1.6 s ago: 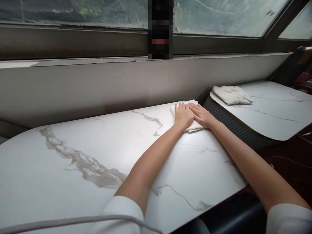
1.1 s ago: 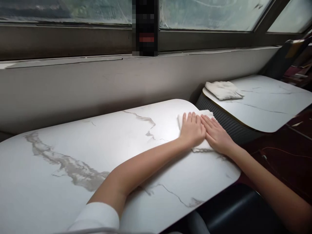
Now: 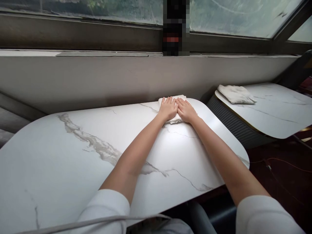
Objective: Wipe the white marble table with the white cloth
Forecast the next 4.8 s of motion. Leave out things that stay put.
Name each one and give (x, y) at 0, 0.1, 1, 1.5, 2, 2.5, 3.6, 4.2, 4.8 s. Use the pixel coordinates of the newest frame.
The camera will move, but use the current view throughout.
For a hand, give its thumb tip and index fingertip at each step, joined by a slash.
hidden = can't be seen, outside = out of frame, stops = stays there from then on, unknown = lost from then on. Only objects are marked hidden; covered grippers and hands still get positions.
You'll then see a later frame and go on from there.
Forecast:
folded white cloth: (174, 109) (177, 118) (155, 119) (154, 136) (127, 163) (122, 117) (91, 122) outside (54, 128)
left hand: (177, 105)/(175, 100) (179, 111)/(177, 104) (154, 110)/(155, 104) (154, 127)/(154, 118) (126, 148)/(128, 135) (119, 110)/(121, 104) (86, 114)/(91, 107) outside/(4, 180) (47, 114)/(55, 111)
right hand: (177, 108)/(176, 100) (178, 114)/(177, 106) (154, 116)/(155, 106) (152, 134)/(153, 120) (127, 158)/(125, 139) (120, 116)/(121, 105) (84, 120)/(91, 107) outside (40, 126)/(54, 111)

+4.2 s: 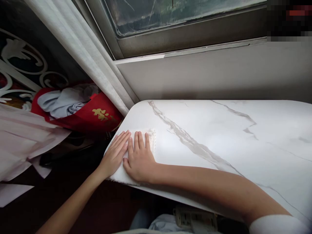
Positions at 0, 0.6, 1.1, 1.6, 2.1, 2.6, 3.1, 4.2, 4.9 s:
folded white cloth: (131, 156) (145, 109) (135, 161) (160, 116) (171, 119) (196, 166) (204, 110) (246, 118) outside
left hand: (126, 145)/(133, 133) (145, 98)/(146, 97) (132, 150)/(138, 135) (159, 108)/(161, 103) (170, 109)/(170, 105) (195, 153)/(196, 139) (202, 102)/(201, 96) (248, 110)/(245, 101) outside
right hand: (122, 159)/(129, 138) (142, 106)/(148, 97) (129, 164)/(133, 142) (160, 112)/(161, 104) (171, 116)/(171, 107) (198, 163)/(195, 141) (205, 104)/(202, 96) (253, 112)/(245, 103) outside

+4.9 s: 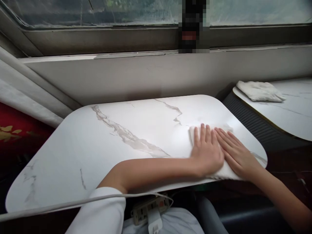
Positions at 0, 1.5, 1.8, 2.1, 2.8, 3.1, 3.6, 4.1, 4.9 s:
folded white cloth: (217, 151) (212, 155) (195, 118) (182, 103) (172, 158) (161, 111) (157, 111) (138, 167) (124, 120)
left hand: (223, 148)/(214, 129) (216, 154)/(212, 135) (196, 114)/(194, 105) (182, 99)/(180, 93) (174, 154)/(176, 137) (159, 106)/(159, 100) (155, 107)/(155, 100) (136, 163)/(139, 143) (121, 113)/(124, 105)
right hand: (222, 149)/(215, 133) (216, 154)/(214, 135) (198, 115)/(195, 106) (184, 100)/(181, 94) (173, 157)/(170, 137) (161, 110)/(159, 101) (157, 109)/(156, 102) (137, 169)/(128, 147) (122, 114)/(123, 106)

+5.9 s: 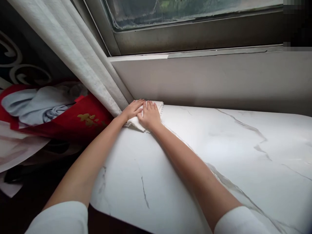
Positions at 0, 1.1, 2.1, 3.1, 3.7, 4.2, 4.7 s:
folded white cloth: (143, 116) (162, 139) (221, 228) (212, 132) (251, 192) (231, 121) (290, 228)
left hand: (142, 109)/(144, 102) (159, 128)/(162, 119) (212, 205)/(221, 178) (213, 124)/(210, 113) (253, 179)/(246, 155) (233, 114)/(229, 105) (300, 220)/(285, 182)
right hand: (139, 112)/(145, 103) (159, 134)/(161, 119) (222, 228)/(210, 187) (215, 129)/(211, 115) (254, 184)/(244, 157) (238, 116)/(234, 106) (297, 224)/(298, 190)

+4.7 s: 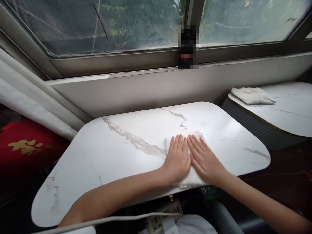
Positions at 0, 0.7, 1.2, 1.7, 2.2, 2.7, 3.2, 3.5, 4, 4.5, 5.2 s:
folded white cloth: (188, 160) (179, 114) (193, 131) (211, 148) (199, 111) (231, 147) (225, 128) (208, 110) (224, 130) (211, 140) (185, 113)
left hand: (191, 153)/(187, 139) (179, 109)/(177, 104) (194, 125)/(190, 117) (213, 141)/(209, 129) (199, 107)/(196, 102) (235, 143)/(225, 129) (227, 123)/(221, 114) (209, 106)/(205, 100) (227, 126)/(221, 117) (214, 135)/(209, 124) (184, 108)/(183, 103)
right hand: (190, 156)/(186, 139) (180, 110)/(178, 105) (195, 127)/(190, 117) (214, 141)/(208, 127) (200, 107)/(196, 103) (234, 143)/(227, 129) (228, 123)/(220, 115) (210, 106)/(205, 101) (228, 127)/(221, 116) (215, 136)/(209, 122) (186, 109)/(184, 104)

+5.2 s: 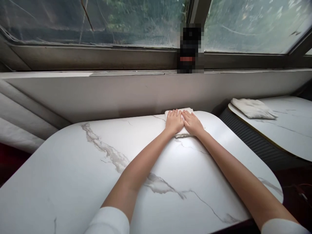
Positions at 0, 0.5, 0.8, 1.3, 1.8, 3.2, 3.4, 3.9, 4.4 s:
folded white cloth: (182, 123) (190, 210) (169, 170) (157, 126) (161, 206) (113, 213) (108, 204) (110, 130) (94, 168)
left hand: (181, 118)/(180, 111) (194, 200)/(192, 173) (168, 158)/(168, 144) (156, 121)/(155, 114) (159, 188)/(161, 165) (112, 195)/(118, 171) (106, 193)/(112, 169) (106, 123)/(109, 117) (88, 159)/(96, 145)
right hand: (184, 120)/(182, 113) (192, 208)/(185, 181) (170, 164)/(165, 146) (157, 124)/(156, 115) (164, 200)/(159, 168) (108, 212)/(107, 179) (104, 207)/(105, 173) (105, 128)/(107, 117) (82, 170)/(91, 147)

